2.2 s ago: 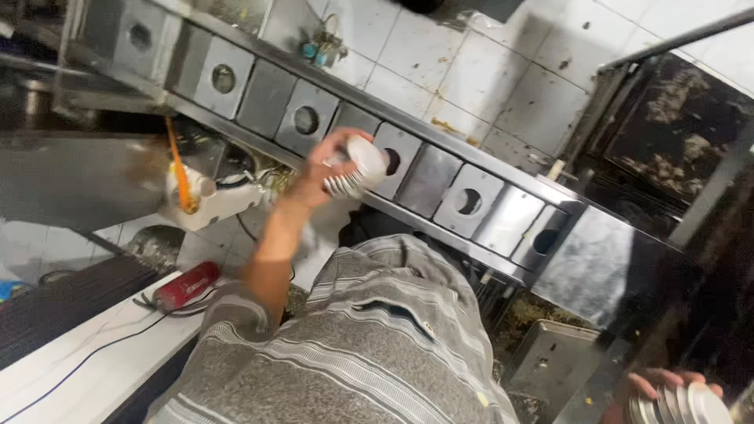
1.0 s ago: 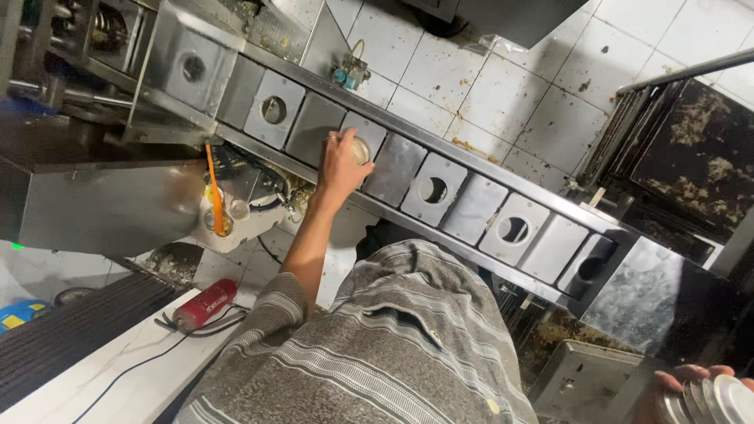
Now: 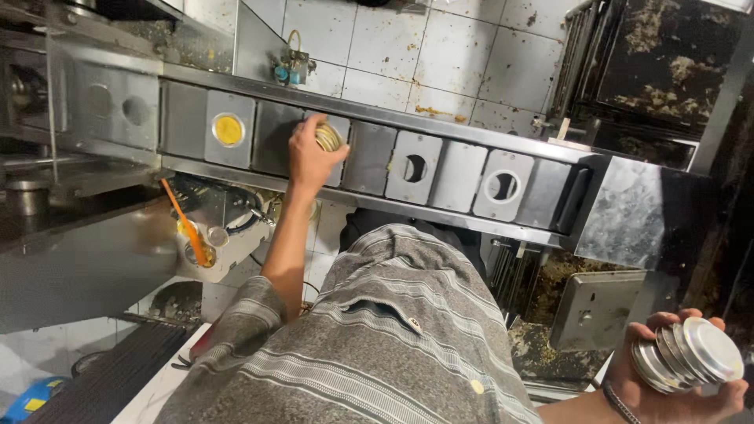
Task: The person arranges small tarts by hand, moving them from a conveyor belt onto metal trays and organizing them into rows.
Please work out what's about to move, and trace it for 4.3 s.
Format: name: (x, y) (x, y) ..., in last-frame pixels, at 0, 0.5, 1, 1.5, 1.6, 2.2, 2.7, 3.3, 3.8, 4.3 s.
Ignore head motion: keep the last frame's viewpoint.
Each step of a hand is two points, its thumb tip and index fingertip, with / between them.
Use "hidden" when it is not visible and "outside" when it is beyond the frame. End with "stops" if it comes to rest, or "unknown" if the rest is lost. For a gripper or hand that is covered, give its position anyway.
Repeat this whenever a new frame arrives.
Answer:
stack of metal tart tins: (325, 139) (377, 158) (332, 151) (386, 160) (391, 159) (338, 153) (392, 166) (326, 157) (310, 163) (330, 156)
stack of metal tart tins: (687, 356) (677, 367) (672, 373) (671, 375) (674, 380) (673, 381) (658, 360) (444, 169) (475, 175) (485, 190)
left hand: (347, 151)/(326, 125) (386, 179)/(380, 149) (345, 171)/(337, 140) (400, 182)/(391, 147) (399, 174)/(397, 146) (354, 168)/(339, 141) (399, 179)/(401, 150) (323, 140)/(320, 140) (300, 148)/(322, 140) (323, 141)/(347, 133)
right hand: outside/(730, 312) (753, 391)/(729, 322) (745, 396)/(725, 330) (743, 400)/(720, 332) (748, 406)/(724, 336) (743, 402)/(716, 340) (714, 379)/(690, 328) (438, 177)/(436, 153) (459, 192)/(484, 160) (459, 192)/(496, 175)

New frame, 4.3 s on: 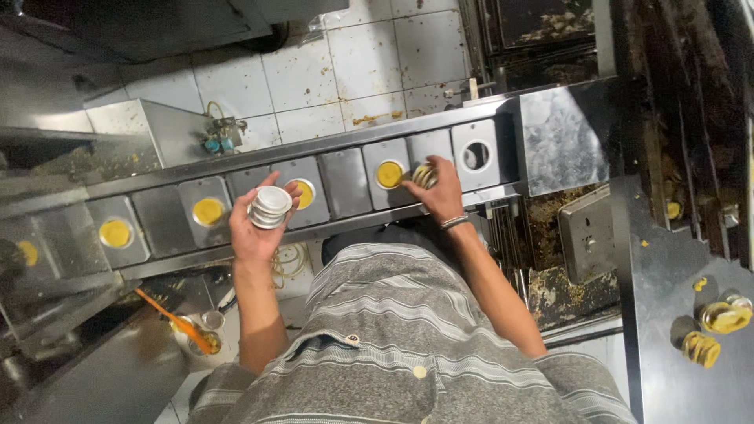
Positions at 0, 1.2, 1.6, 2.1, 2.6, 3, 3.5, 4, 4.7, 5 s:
stack of metal tart tins: (269, 207) (344, 171) (445, 156) (417, 167) (377, 170) (319, 163) (327, 157) (449, 163) (397, 175) (374, 176)
stack of metal tart tins: (424, 177) (462, 210) (472, 223) (484, 227) (475, 177) (431, 163) (458, 186) (474, 216) (467, 203) (460, 160)
left hand: (255, 197)/(277, 180) (338, 155)/(352, 150) (458, 177)/(466, 140) (429, 189)/(434, 164) (397, 183)/(387, 153) (328, 157)/(321, 150) (308, 141)/(332, 143) (465, 190)/(467, 154) (409, 196)/(412, 170) (388, 183)/(385, 166)
right hand: (402, 188)/(427, 159) (478, 189)/(448, 192) (491, 207)/(462, 205) (504, 212)/(478, 210) (452, 181)/(479, 169) (410, 174)/(431, 147) (480, 163)/(444, 168) (495, 201)/(466, 197) (449, 199)/(459, 194) (436, 172)/(463, 145)

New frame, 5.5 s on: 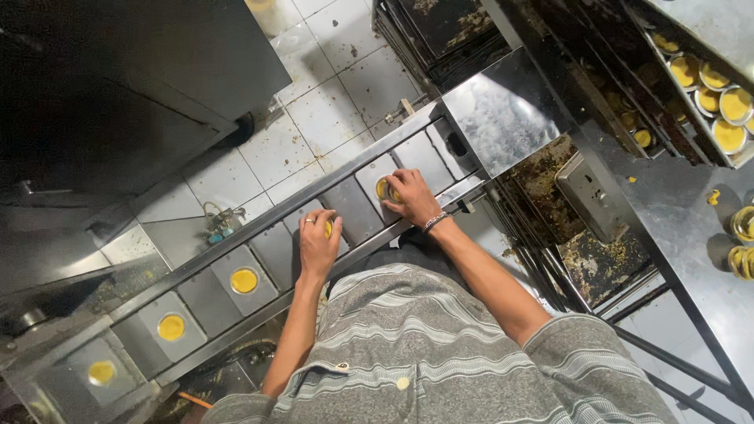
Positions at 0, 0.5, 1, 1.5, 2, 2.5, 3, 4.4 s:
stack of metal tart tins: (394, 191) (434, 204) (452, 219) (449, 194) (411, 175) (450, 175) (422, 165) (432, 174)
left hand: (339, 225)/(335, 219) (373, 184)/(377, 186) (426, 187)/(420, 165) (391, 209)/(391, 184) (368, 221)/(353, 196) (361, 211)/(353, 194) (368, 217)/(361, 200) (390, 202)/(394, 195)
right hand: (381, 206)/(383, 181) (445, 189)/(424, 193) (462, 205)/(441, 212) (423, 198)/(434, 192) (398, 192)/(410, 164) (432, 174)/(447, 165) (399, 180)/(423, 149) (420, 186)/(415, 176)

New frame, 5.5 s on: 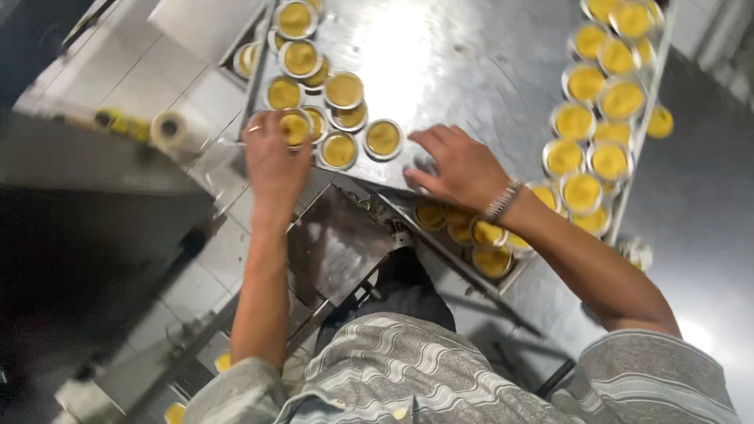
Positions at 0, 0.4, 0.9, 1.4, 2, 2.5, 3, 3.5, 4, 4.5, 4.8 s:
stack of metal tart tins: (292, 128) (299, 124) (288, 95) (295, 90) (310, 56) (312, 50) (310, 65) (344, 86) (321, 86) (320, 125) (302, 116)
stack of metal tart tins: (382, 138) (385, 117) (350, 88) (298, 16) (312, 32) (334, 23) (370, 29) (388, 88) (383, 123) (359, 139) (370, 124)
left hand: (309, 146)/(285, 118) (331, 142)/(302, 102) (316, 104)/(288, 83) (323, 98)/(292, 78) (333, 77)/(323, 46) (320, 66)/(311, 19) (339, 76)/(311, 49) (356, 108)/(345, 68) (342, 112)/(330, 67) (337, 153)/(338, 115) (330, 139)/(318, 92)
right hand: (409, 179)/(410, 143) (401, 150)/(365, 100) (357, 126)/(345, 73) (332, 48)/(278, 14) (346, 47)/(293, 36) (359, 53)/(308, 18) (391, 58)/(352, 29) (413, 105)/(376, 82) (415, 142)/(366, 127) (382, 147)/(357, 135) (391, 145)/(353, 118)

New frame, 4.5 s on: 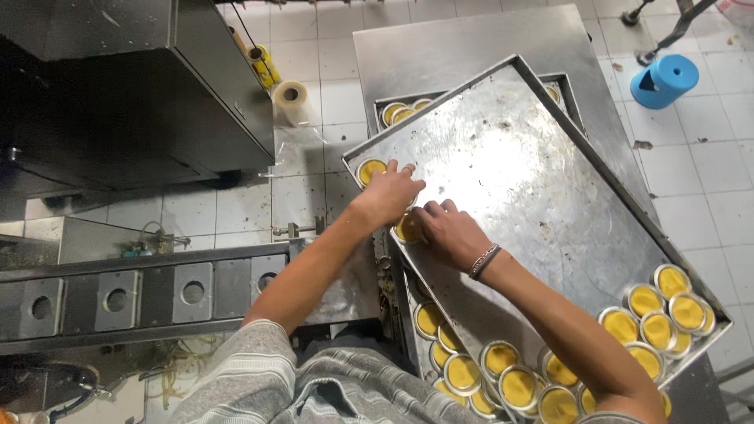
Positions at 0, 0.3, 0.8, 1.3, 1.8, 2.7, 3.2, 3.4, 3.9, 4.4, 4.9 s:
stack of metal tart tins: (401, 192) (398, 183) (379, 176) (391, 168) (149, 301) (78, 305) (177, 294) (205, 290) (130, 286) (108, 294) (124, 295)
stack of metal tart tins: (419, 225) (437, 224) (411, 233) (435, 221) (236, 295) (182, 292) (244, 320) (249, 322) (242, 290) (209, 291) (250, 286)
left hand: (395, 220)/(418, 196) (403, 213)/(422, 178) (381, 195)/(393, 166) (396, 197)/(403, 161) (155, 319)/(165, 284) (95, 316)/(75, 301) (183, 318)/(186, 283) (204, 313)/(211, 285) (146, 290)/(148, 280) (93, 281)/(126, 278) (112, 285)/(142, 281)
right hand: (430, 244)/(420, 220) (439, 250)/(428, 209) (422, 252)/(401, 227) (438, 211)/(441, 189) (230, 290)/(241, 275) (171, 312)/(179, 280) (253, 304)/(249, 311) (257, 309)/(256, 314) (229, 303)/(248, 279) (191, 303)/(213, 278) (228, 293)/(253, 272)

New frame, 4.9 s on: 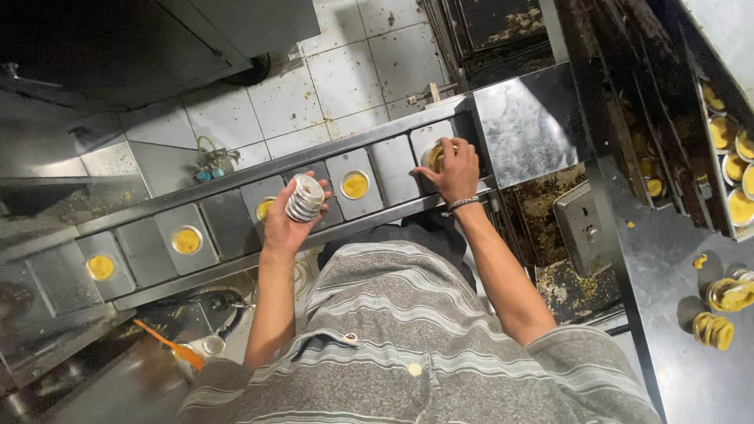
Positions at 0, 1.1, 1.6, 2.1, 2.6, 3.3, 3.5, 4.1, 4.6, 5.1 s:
stack of metal tart tins: (305, 198) (352, 192) (397, 167) (376, 172) (354, 172) (370, 176) (363, 177) (365, 169) (374, 173) (337, 190)
stack of metal tart tins: (439, 158) (443, 207) hidden hidden hidden hidden hidden hidden hidden hidden
left hand: (293, 188)/(312, 180) (353, 174)/(363, 183) (401, 185)/(409, 158) (388, 195)/(389, 167) (373, 183)/(360, 158) (390, 191)/(377, 166) (392, 195)/(377, 170) (397, 182)/(377, 155) (407, 191)/(391, 164) (366, 196)/(340, 180)
right hand: (411, 172)/(440, 142) (454, 188)/(431, 186) (489, 260)/(483, 268) (462, 270)/(458, 262) (469, 264)/(461, 268) (458, 260)/(461, 265) (454, 257)/(456, 263) (452, 256)/(456, 264) (452, 271)/(455, 266) (453, 253)/(457, 259)

